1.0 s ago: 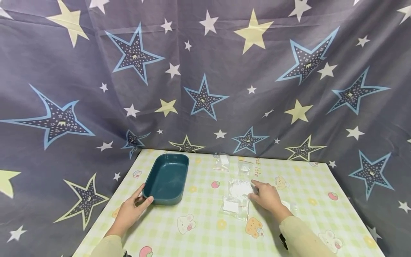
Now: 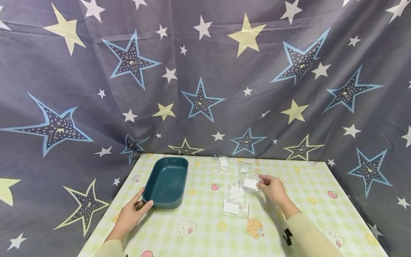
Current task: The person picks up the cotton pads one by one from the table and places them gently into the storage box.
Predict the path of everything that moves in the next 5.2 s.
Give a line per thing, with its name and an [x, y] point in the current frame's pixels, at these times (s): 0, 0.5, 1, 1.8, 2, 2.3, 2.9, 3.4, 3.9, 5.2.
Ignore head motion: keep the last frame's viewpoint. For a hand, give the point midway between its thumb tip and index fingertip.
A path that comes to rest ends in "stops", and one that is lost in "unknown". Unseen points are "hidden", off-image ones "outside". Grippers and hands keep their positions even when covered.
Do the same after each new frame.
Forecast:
cotton pad in clear plastic bag: [249, 183] [247, 176] [246, 173] [240, 169] [238, 169] [236, 169] [229, 170] [223, 170] [216, 170] [184, 171]
right hand: [252, 178] [251, 174] [250, 172] [243, 169] [242, 169] [239, 169] [232, 169] [227, 169] [221, 168] [189, 167]

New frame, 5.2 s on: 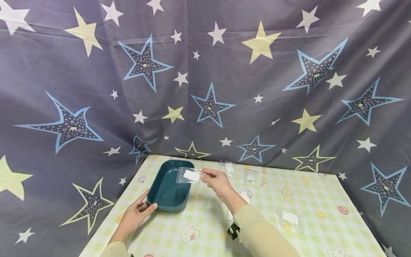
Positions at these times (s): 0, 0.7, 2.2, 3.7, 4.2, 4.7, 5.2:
cotton pad in clear plastic bag: [191, 176] [178, 179] [175, 193] stops
right hand: [196, 172] [184, 175] [171, 188] [203, 189] [233, 184] [264, 185] [280, 201]

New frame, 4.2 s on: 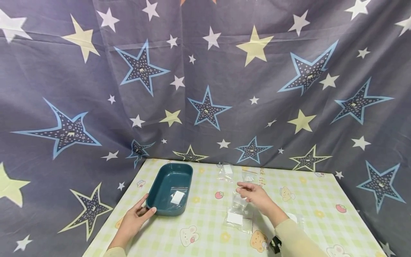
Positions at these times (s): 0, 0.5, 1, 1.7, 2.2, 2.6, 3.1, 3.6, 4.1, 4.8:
cotton pad in clear plastic bag: [294, 220] [294, 220] [294, 220] [289, 219] [285, 216] [277, 211] [266, 204] [255, 197] [247, 191] [227, 184]
right hand: [232, 185] [262, 186] [278, 201] [283, 216] [280, 213] [273, 209] [262, 203] [250, 196] [241, 190] [224, 184]

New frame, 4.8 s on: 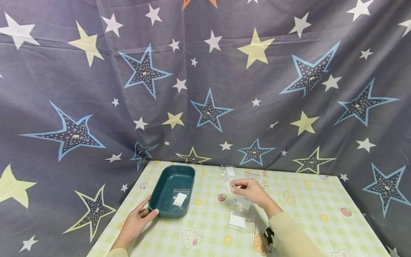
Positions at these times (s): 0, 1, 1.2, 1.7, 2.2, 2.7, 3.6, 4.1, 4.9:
cotton pad in clear plastic bag: [229, 186] [205, 188] [201, 188] [192, 187] [182, 189] [173, 191] [173, 198] stops
right hand: [226, 186] [201, 187] [198, 187] [189, 187] [177, 189] [175, 188] [179, 189] [202, 187] [238, 192]

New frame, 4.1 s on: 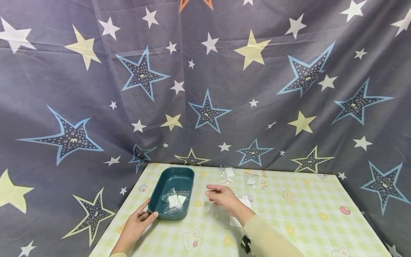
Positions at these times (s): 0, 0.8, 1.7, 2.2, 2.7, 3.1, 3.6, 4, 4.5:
cotton pad in clear plastic bag: [246, 203] [246, 203] [241, 204] [241, 204] [242, 203] [242, 200] [239, 196] [232, 195] [223, 193]
right hand: [202, 188] [237, 192] [239, 200] [239, 201] [241, 200] [242, 195] [240, 188] [235, 186] [227, 183]

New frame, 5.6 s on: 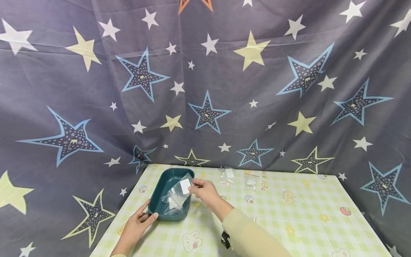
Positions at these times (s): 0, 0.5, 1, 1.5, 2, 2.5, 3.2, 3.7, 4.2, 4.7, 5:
cotton pad in clear plastic bag: [180, 190] [175, 194] [173, 199] stops
right hand: [186, 183] [178, 188] [175, 190] [175, 191] [175, 191] [177, 192] [195, 197] [222, 194] [236, 206] [239, 217] [239, 218]

